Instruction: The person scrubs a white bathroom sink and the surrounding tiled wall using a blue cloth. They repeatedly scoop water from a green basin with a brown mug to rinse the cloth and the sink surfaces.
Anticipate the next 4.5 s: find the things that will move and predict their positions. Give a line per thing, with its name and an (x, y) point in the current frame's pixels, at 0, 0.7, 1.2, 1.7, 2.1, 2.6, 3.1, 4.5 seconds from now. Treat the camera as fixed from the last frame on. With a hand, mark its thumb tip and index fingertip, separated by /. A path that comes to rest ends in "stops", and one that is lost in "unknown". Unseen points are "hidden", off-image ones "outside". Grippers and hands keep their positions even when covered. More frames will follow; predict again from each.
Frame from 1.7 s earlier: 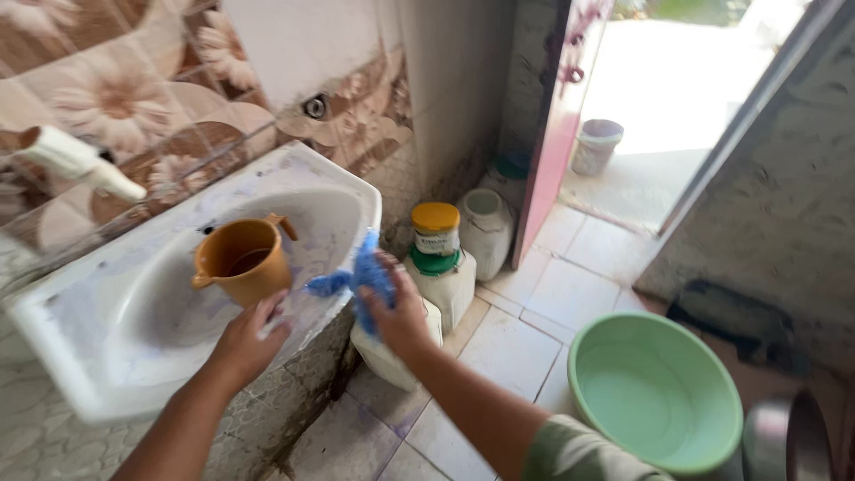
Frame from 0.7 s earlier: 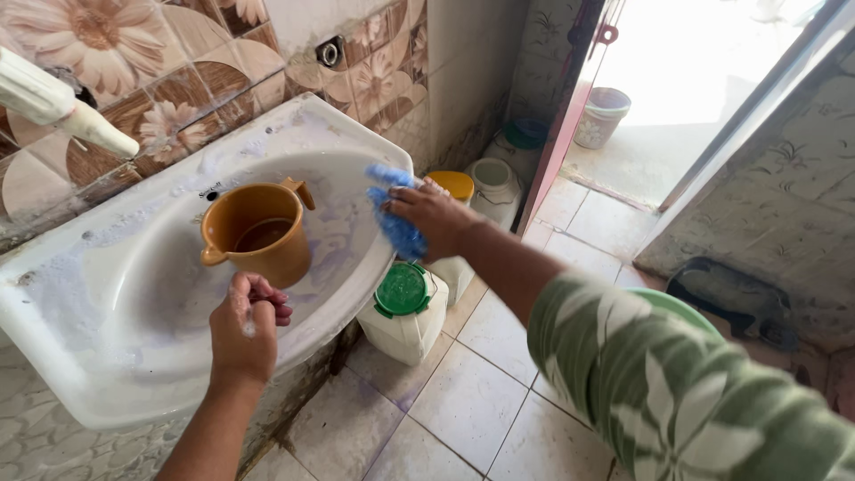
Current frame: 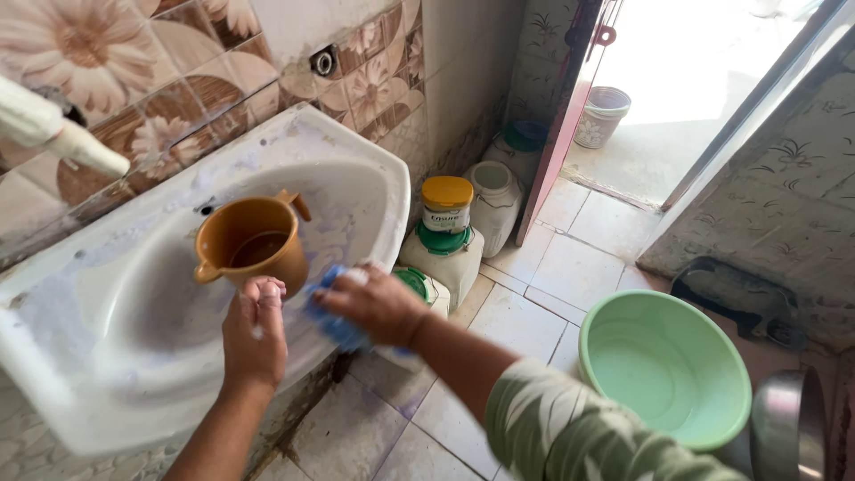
blue scrubbing cloth: (334, 310) (384, 197) (415, 212) (385, 181) (406, 220) (393, 185) (399, 186) (381, 160)
left hand: (270, 287)/(281, 287) (404, 244)/(379, 233) (389, 214)/(366, 177) (409, 226)/(372, 179) (406, 228)/(366, 172) (407, 224)/(370, 162) (417, 201)/(367, 153) (361, 150)/(328, 138)
right hand: (332, 324)/(309, 300) (408, 210)/(374, 187) (411, 178)/(396, 185) (369, 177)/(369, 173) (381, 187)/(387, 198) (363, 168)/(353, 179) (366, 167)/(380, 151) (360, 118)/(359, 141)

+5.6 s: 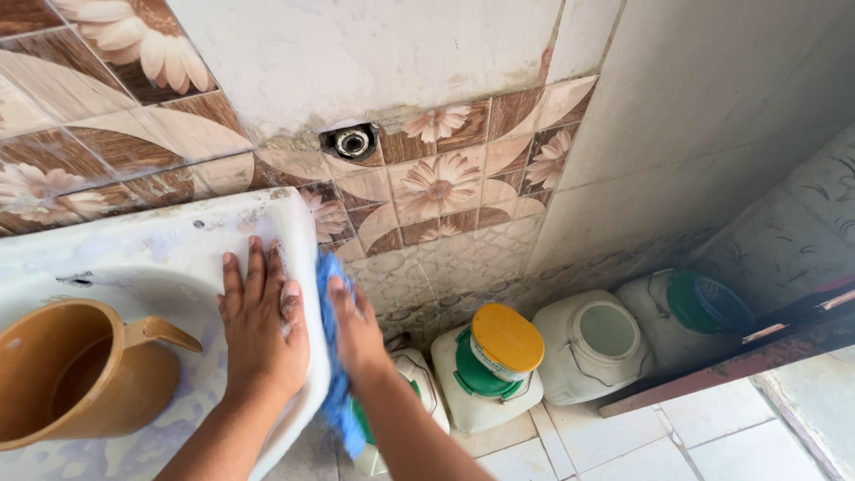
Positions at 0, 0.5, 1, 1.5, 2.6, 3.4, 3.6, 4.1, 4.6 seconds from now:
blue scrubbing cloth: (334, 341) (337, 306) (318, 452) outside outside outside outside outside outside
left hand: (294, 286)/(273, 245) (293, 286)/(280, 247) (290, 358)/(286, 306) outside outside outside outside outside outside
right hand: (333, 271)/(352, 274) (287, 255)/(301, 261) (303, 371)/(310, 355) outside outside outside outside outside outside

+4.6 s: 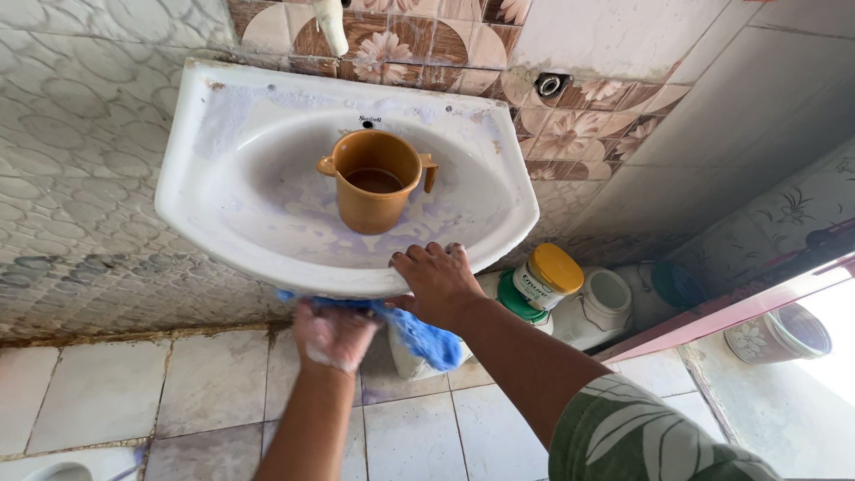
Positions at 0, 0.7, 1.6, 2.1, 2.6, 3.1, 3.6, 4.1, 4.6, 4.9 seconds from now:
blue scrubbing cloth: (381, 315) (358, 317) (258, 288) (280, 293) (330, 304) (374, 327) (243, 312) (250, 291) (285, 316) (216, 266)
left hand: (304, 278)/(343, 254) (220, 247)/(271, 208) (209, 261)/(259, 226) (206, 274)/(255, 238) (237, 259)/(272, 242) (358, 262)/(336, 294) (237, 221)/(207, 239) (318, 255)/(286, 285) (254, 226)/(206, 252) (263, 234)/(222, 271)

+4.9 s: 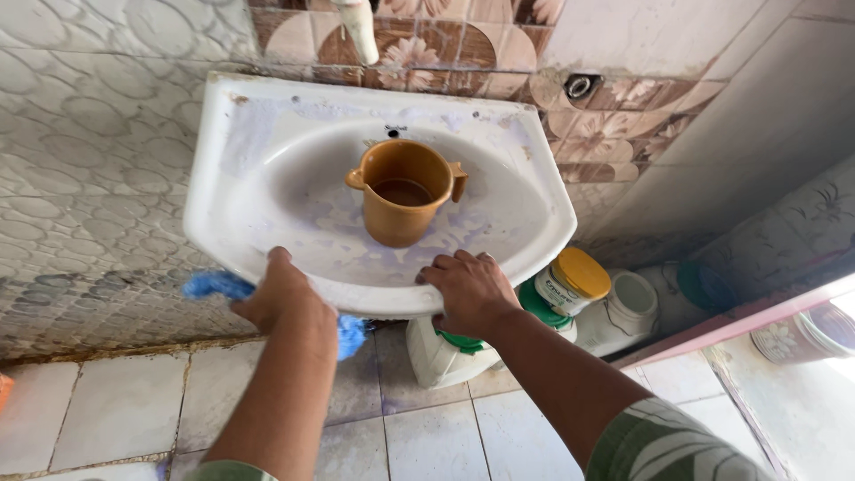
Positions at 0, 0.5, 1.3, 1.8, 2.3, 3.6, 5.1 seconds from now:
blue scrubbing cloth: (240, 290) (355, 347) (335, 164) (306, 77) (222, 26) outside outside
left hand: (288, 255)/(246, 294) (343, 279)/(316, 303) (276, 79)/(279, 95) (267, 6)/(269, 26) outside outside outside
right hand: (438, 324)/(423, 281) (436, 318)/(418, 277) (309, 149)/(331, 130) (318, 38)/(307, 23) outside outside outside

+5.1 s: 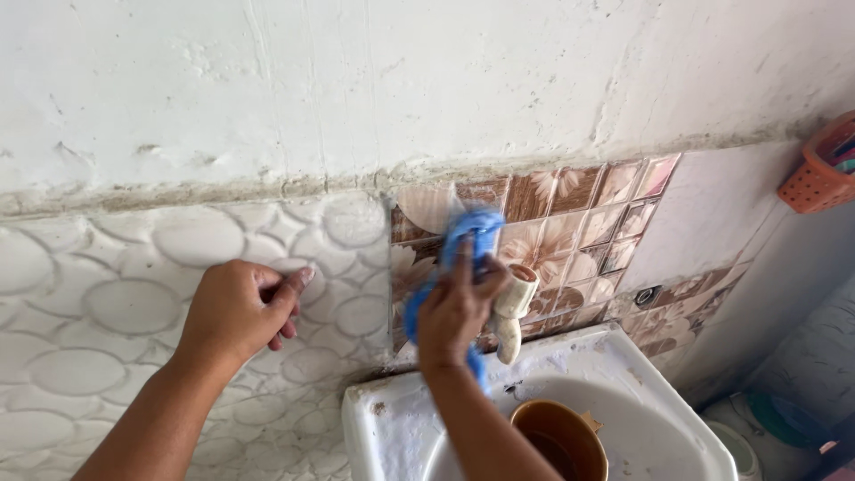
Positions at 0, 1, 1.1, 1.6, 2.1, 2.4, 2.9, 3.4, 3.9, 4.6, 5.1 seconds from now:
blue scrubbing cloth: (454, 265) (468, 359) (458, 366) (526, 381) (549, 336) (539, 361) (461, 402) (599, 295) (592, 259) (515, 271) (508, 271)
left hand: (314, 276)/(293, 319) (358, 360)/(353, 377) (371, 359)/(364, 378) (433, 334)/(427, 323) (547, 292)/(516, 258) (527, 302)/(490, 275) (433, 358)/(417, 386) (469, 256)/(460, 260) (510, 290)/(484, 261) (530, 277)/(519, 260) (527, 276)/(508, 259)
right hand: (451, 277)/(453, 241) (428, 364)/(409, 359) (413, 378)/(392, 370) (536, 396)/(501, 385) (559, 341)/(543, 328) (505, 393)/(483, 382) (500, 363)/(488, 358) (595, 297)/(579, 246) (597, 278)/(581, 239) (512, 271)/(513, 256) (505, 279)/(504, 258)

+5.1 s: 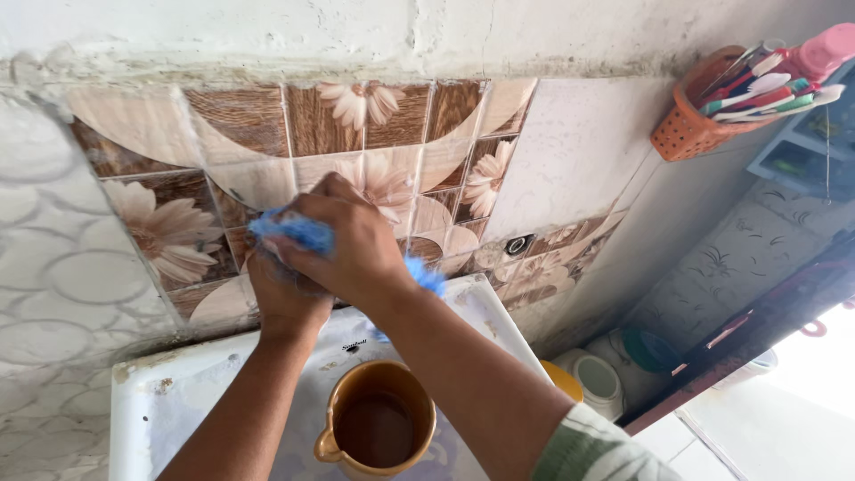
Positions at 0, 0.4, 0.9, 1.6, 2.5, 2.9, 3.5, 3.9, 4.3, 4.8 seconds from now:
blue scrubbing cloth: (302, 235) (309, 238) (354, 302) (361, 345) (348, 327) (314, 263) (387, 252) (371, 254) (353, 331) (343, 336)
left hand: (340, 242)/(318, 220) (336, 242)/(319, 225) (328, 245)/(300, 229) (333, 250)/(259, 232) (342, 256)/(281, 222) (338, 257)/(282, 228) (350, 254)/(298, 223) (317, 209)/(325, 210) (298, 228)/(310, 224) (306, 227)/(318, 225)
right hand: (292, 246)/(303, 219) (285, 228)/(294, 212) (279, 239)/(298, 202) (259, 256)/(296, 224) (265, 255)/(297, 230) (329, 279)/(287, 276) (384, 261)/(381, 231) (366, 254)/(371, 233) (346, 276)/(343, 271) (337, 290)/(333, 269)

